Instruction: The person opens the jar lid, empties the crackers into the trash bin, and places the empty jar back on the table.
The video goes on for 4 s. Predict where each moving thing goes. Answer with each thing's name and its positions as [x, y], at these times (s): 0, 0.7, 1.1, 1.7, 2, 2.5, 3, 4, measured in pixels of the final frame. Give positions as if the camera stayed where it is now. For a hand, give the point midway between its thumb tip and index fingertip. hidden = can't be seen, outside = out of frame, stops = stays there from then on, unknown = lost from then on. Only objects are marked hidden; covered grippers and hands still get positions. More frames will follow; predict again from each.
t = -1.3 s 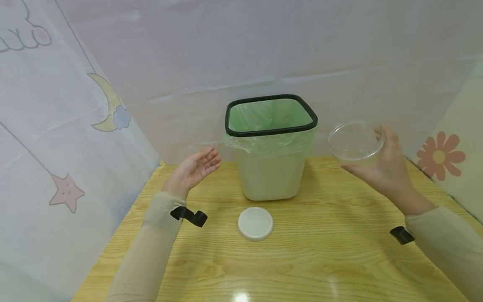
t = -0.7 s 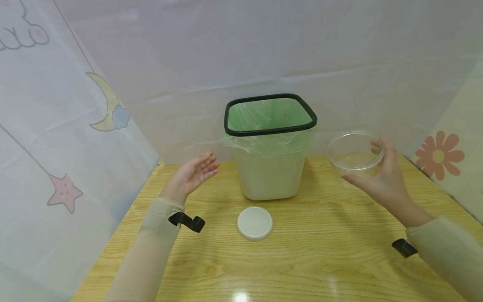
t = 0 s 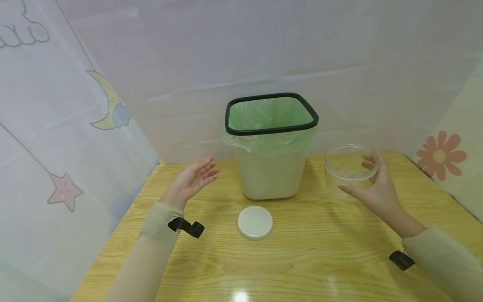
clear plastic jar: [349, 174] [345, 185] [342, 190] [338, 193] [337, 196] [333, 199] [327, 205] [316, 213]
left hand: [215, 158] [217, 167] [216, 170] [218, 171] [218, 173] [218, 174] [218, 176] [220, 182]
right hand: [362, 167] [356, 181] [352, 185] [348, 189] [346, 191] [343, 195] [337, 201] [327, 209]

